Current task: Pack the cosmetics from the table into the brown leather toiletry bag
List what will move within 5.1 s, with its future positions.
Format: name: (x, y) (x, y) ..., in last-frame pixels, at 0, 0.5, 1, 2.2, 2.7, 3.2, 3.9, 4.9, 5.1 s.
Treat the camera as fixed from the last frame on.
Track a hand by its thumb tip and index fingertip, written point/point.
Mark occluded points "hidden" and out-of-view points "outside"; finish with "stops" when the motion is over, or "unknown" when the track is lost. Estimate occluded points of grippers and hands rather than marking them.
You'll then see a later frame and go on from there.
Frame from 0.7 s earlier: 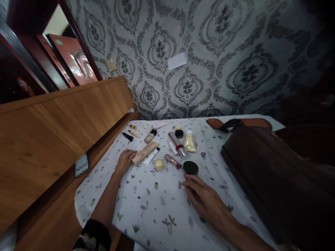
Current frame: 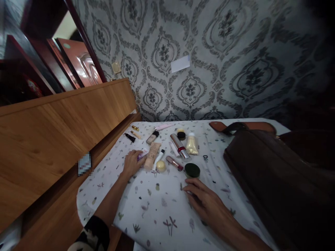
shiny gold cosmetic tube: (135, 128) (135, 128) (135, 128) (141, 127) hidden hidden hidden (145, 173) (153, 180)
left hand: (144, 157)/(143, 153) (138, 145)/(139, 146) (142, 138)/(141, 138) (141, 130)/(139, 126) (147, 131)/(145, 129) (146, 142)/(145, 140) (131, 156)/(132, 152) (143, 178)/(142, 174) (151, 185)/(150, 183)

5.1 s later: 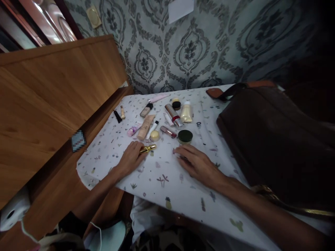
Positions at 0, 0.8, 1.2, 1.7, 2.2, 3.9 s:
shiny gold cosmetic tube: (148, 149) (178, 152) (187, 148) (186, 147) (184, 145) outside
left hand: (147, 153)/(145, 152) (172, 147)/(171, 150) (181, 144)/(178, 149) (183, 139)/(180, 147) (183, 147)/(180, 143) outside
right hand: (179, 158)/(172, 155) (181, 150)/(178, 153) (195, 140)/(192, 150) (194, 140)/(192, 147) (196, 138)/(195, 146) outside

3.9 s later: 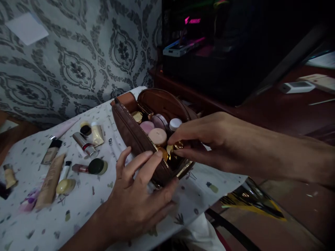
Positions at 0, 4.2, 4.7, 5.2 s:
pink and purple tube: hidden hidden (27, 198) (1, 247)
left hand: (170, 195)/(176, 182) (34, 182)/(37, 173) (34, 205)/(29, 195) (13, 242)/(7, 229)

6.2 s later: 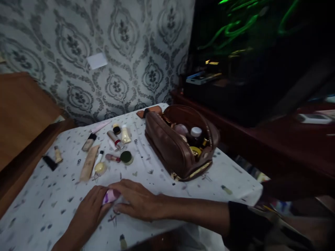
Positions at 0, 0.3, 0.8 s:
pink and purple tube: (109, 197) (121, 194) (161, 176)
left hand: (111, 201)/(111, 192) (119, 200)/(124, 186) (158, 183)/(150, 193)
right hand: (111, 213)/(107, 190) (119, 209)/(116, 188) (178, 173)/(171, 170)

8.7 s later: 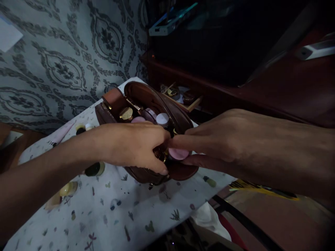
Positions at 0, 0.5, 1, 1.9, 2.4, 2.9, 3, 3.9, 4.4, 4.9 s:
pink and purple tube: hidden hidden (174, 150) (166, 146) (161, 149) (161, 155) (161, 153) (167, 145) stops
left hand: (164, 166)/(159, 159) (166, 165)/(165, 160) (176, 166)/(173, 149) (168, 160)/(157, 157) (169, 167)/(154, 155) (152, 161)/(152, 155) (155, 164)/(156, 155) (159, 162)/(160, 152) (162, 172)/(157, 156) (157, 166)/(154, 159)

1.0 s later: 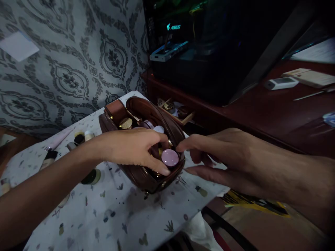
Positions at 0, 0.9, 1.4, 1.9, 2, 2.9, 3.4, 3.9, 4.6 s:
shiny gold cosmetic tube: (159, 170) (159, 170) (159, 170) (159, 170) (159, 170) (159, 170) (159, 170) (157, 169) (155, 140)
pink and purple tube: (170, 158) (162, 154) (158, 156) (158, 161) (159, 159) (164, 153) (166, 153) stops
left hand: (170, 172)/(168, 157) (164, 166)/(154, 163) (165, 173)/(152, 162) (150, 167)/(149, 163) (152, 170)/(154, 162) (156, 169)/(157, 160) (158, 178)/(154, 164) (154, 173)/(151, 166) (157, 148)/(155, 151)
right hand: (186, 169)/(175, 159) (175, 158)/(165, 145) unknown

